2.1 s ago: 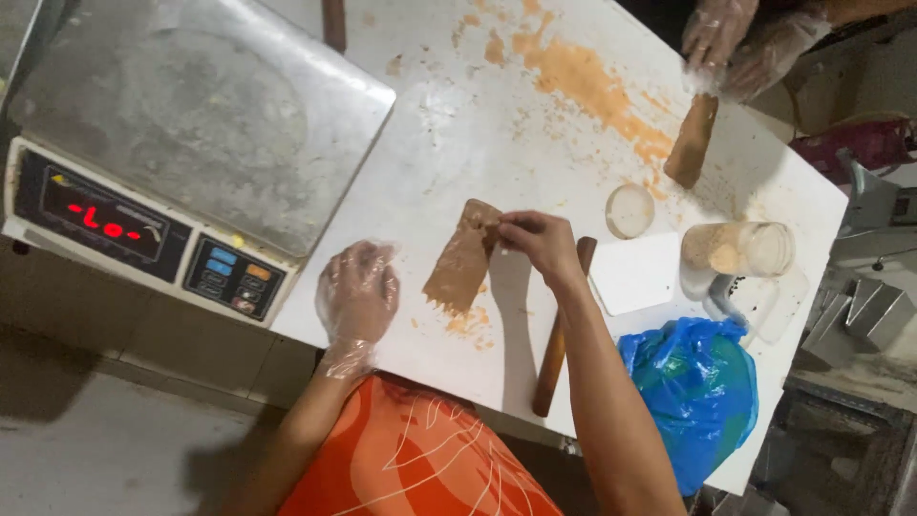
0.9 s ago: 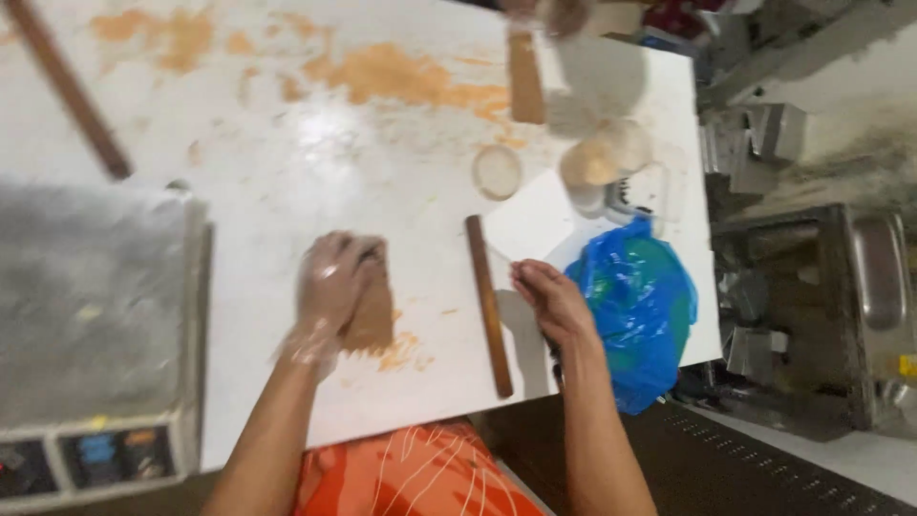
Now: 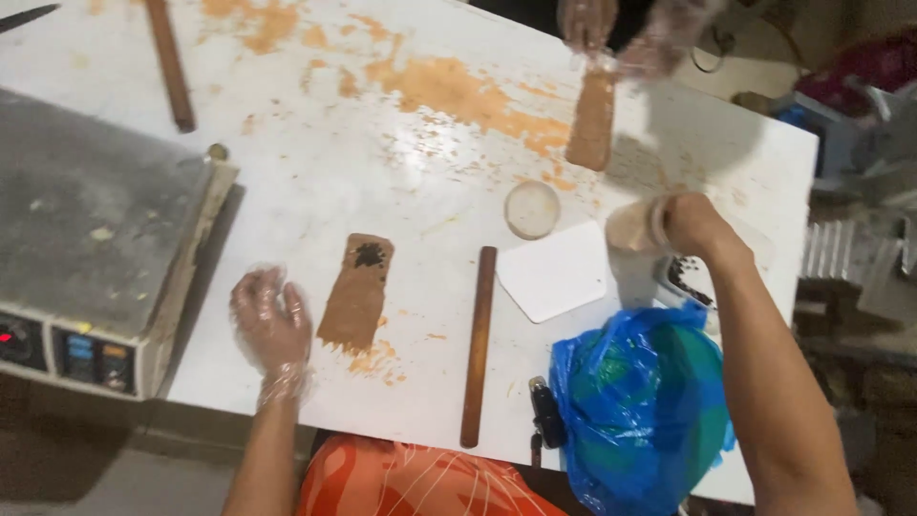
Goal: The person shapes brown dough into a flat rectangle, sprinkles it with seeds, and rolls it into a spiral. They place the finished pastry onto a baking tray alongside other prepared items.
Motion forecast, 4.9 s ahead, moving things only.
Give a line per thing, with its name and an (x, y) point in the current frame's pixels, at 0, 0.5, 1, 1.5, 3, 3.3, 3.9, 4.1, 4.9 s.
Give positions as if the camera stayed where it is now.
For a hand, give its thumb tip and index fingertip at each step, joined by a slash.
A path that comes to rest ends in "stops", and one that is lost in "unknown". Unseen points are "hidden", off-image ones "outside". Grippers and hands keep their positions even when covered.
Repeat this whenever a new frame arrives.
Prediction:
left hand: (282, 281)/(277, 268) (274, 278)/(268, 264) (291, 280)/(280, 255) (278, 272)/(278, 256) (284, 264)/(280, 251) (287, 267)/(282, 245) (294, 260)/(290, 244) (284, 259)/(287, 241) (352, 233)/(347, 228)
right hand: (675, 224)/(675, 233) (675, 213)/(679, 206) (381, 263)/(393, 258) (357, 258)/(362, 244) (353, 263)/(359, 252) (412, 261)/(416, 251) (673, 229)/(680, 215) (677, 222)/(675, 218) (369, 249)/(365, 237)

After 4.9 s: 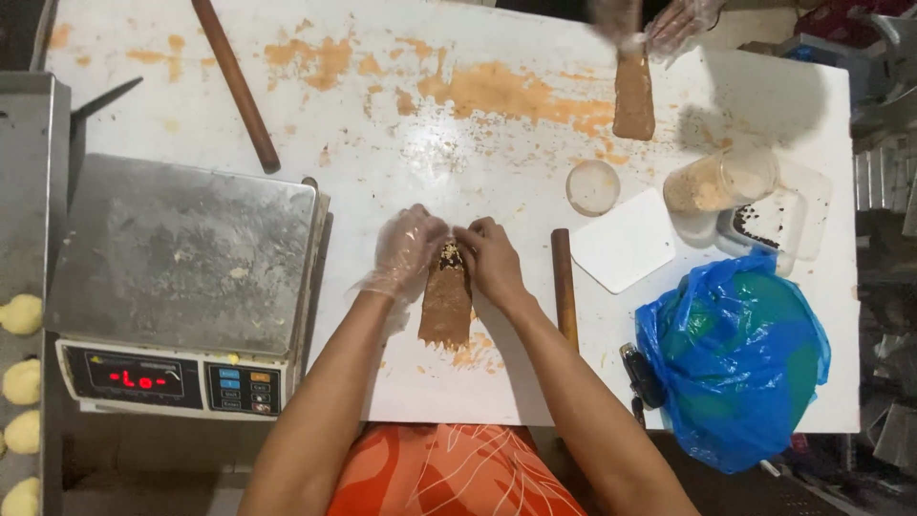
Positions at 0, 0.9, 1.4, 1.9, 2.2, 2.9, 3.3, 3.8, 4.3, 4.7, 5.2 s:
white plastic dough scraper: (623, 239) (623, 239) (623, 239) (623, 239) (623, 239) (623, 239) (623, 239) (623, 239) (623, 239) (623, 239) (637, 254)
left hand: (441, 236)/(436, 232) (441, 225)/(447, 226) (431, 259)/(427, 244) (444, 314)/(440, 275) (432, 310)/(440, 283) (417, 266)/(413, 267) (437, 301)/(443, 290) (437, 304)/(448, 277) (448, 311)/(451, 287) (457, 299)/(456, 281) (591, 287)/(594, 259)
right hand: (464, 247)/(457, 237) (466, 224)/(468, 224) (468, 273)/(466, 268) (452, 312)/(458, 281) (464, 299)/(466, 276) (493, 262)/(493, 264) (456, 301)/(456, 291) (444, 305)/(448, 280) (486, 297)/(496, 271) (572, 305)/(580, 293) (620, 288)/(678, 267)

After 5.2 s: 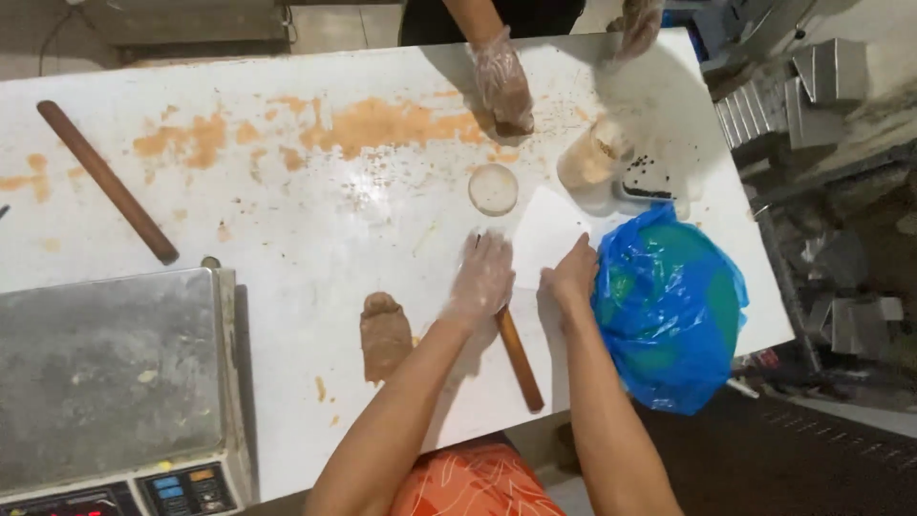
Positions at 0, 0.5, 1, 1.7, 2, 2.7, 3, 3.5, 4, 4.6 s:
white plastic dough scraper: (549, 234) (592, 257) (397, 382) (391, 419) (390, 405) (383, 394) (385, 453) (389, 458) (418, 460) (534, 218)
left hand: (512, 277)/(508, 251) (515, 308)/(519, 269) (397, 422)/(396, 389) (394, 427)/(393, 397) (390, 435)/(390, 402) (378, 431)/(378, 402) (377, 438)/(378, 401) (365, 440)/(371, 406) (363, 418)/(359, 394) (368, 352)/(373, 327)
right hand: (543, 269)/(588, 235) (608, 259)/(638, 226) (415, 382)/(412, 327) (394, 401)/(388, 357) (395, 389)/(390, 346) (371, 373)/(369, 336) (376, 423)/(373, 386) (373, 428)/(371, 389) (409, 430)/(405, 395) (445, 339)/(449, 300)

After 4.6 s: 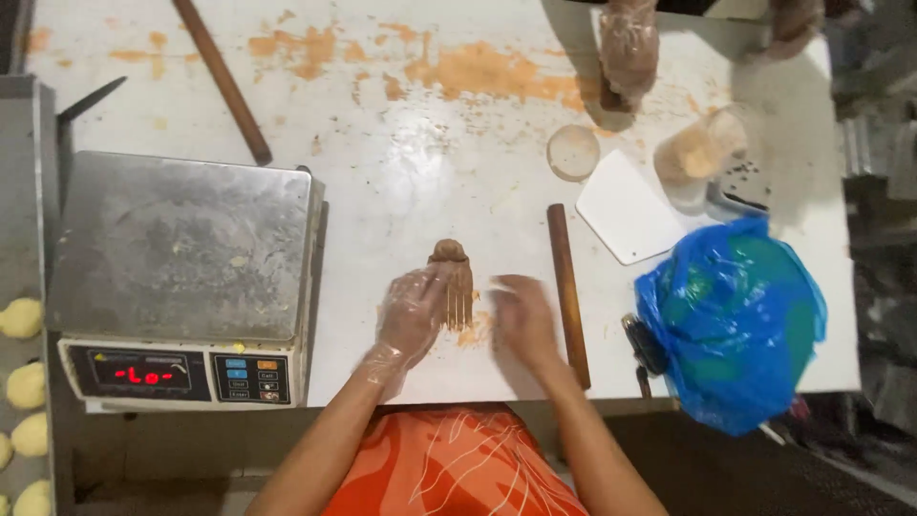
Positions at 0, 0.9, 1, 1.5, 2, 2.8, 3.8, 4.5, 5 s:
brown dough piece: (453, 281) (448, 269) (448, 269) (446, 287) (447, 291) (448, 278) (452, 300) stops
left hand: (435, 297)/(446, 273) (448, 304)/(446, 271) (446, 309)/(445, 278) (440, 256)/(443, 249) (448, 273)/(443, 262) (433, 225)/(434, 222) (447, 298)/(448, 275) (445, 278)/(438, 265) (442, 346)/(446, 307)
right hand: (512, 301)/(525, 265) (453, 297)/(449, 268) (452, 300)/(449, 270) (452, 274)/(449, 250) (454, 270)/(454, 256) (477, 245)/(465, 221) (460, 293)/(452, 272) (453, 289)/(451, 274) (461, 332)/(455, 307)

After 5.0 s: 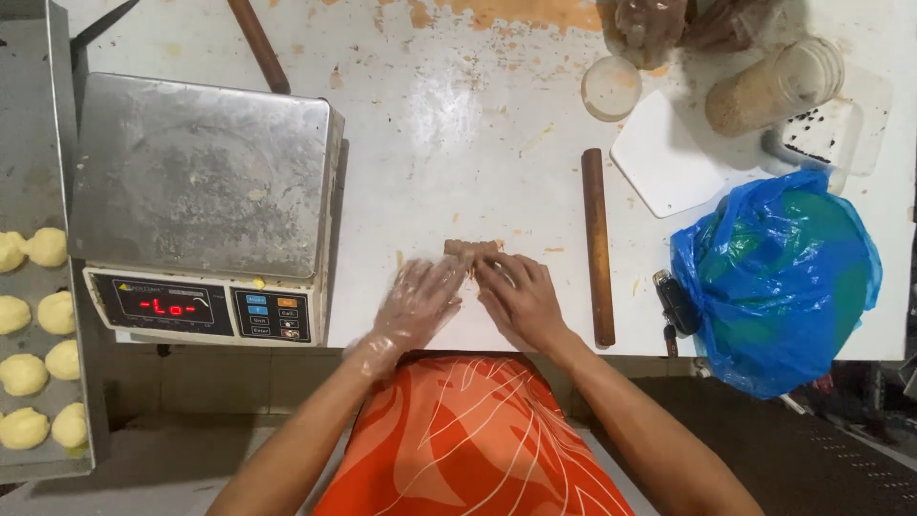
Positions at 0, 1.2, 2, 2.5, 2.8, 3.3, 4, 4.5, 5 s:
brown dough piece: (471, 251) (464, 270) (468, 270) (478, 283) (506, 137) (506, 134) (506, 134) (503, 128) (503, 127)
left hand: (462, 299)/(468, 260) (441, 271)/(441, 257) (459, 303)/(450, 274) (473, 288)/(468, 270) (508, 148)/(493, 143) (495, 160)/(497, 123) (500, 152)/(501, 129) (482, 143)/(477, 118) (504, 130)/(496, 110)
right hand: (482, 287)/(477, 260) (489, 280)/(493, 252) (469, 299)/(471, 264) (491, 298)/(485, 277) (513, 161)/(514, 132) (520, 159)/(526, 80) (522, 143)/(535, 82) (534, 143)/(537, 107) (509, 140)/(510, 113)

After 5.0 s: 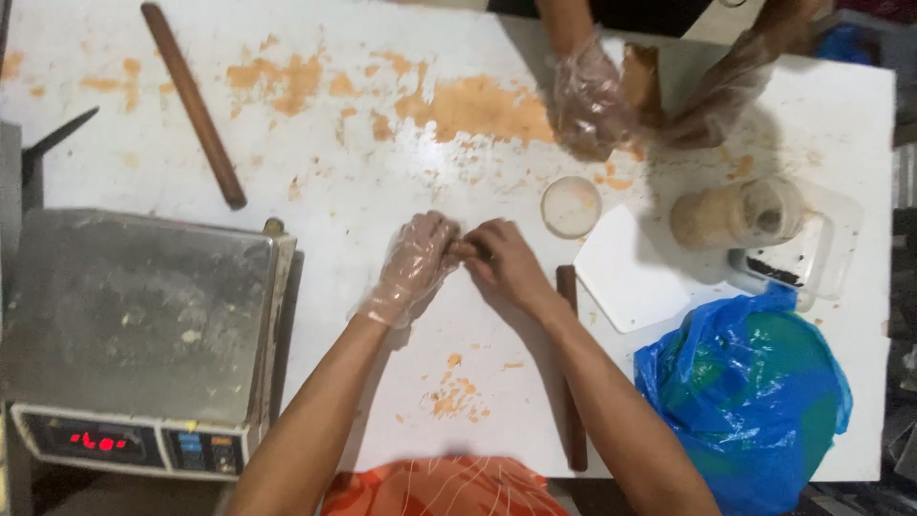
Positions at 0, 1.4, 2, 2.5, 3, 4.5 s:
left hand: (462, 254)/(455, 231) (457, 283)/(434, 231) stops
right hand: (470, 258)/(471, 230) (490, 239)/(494, 223) stops

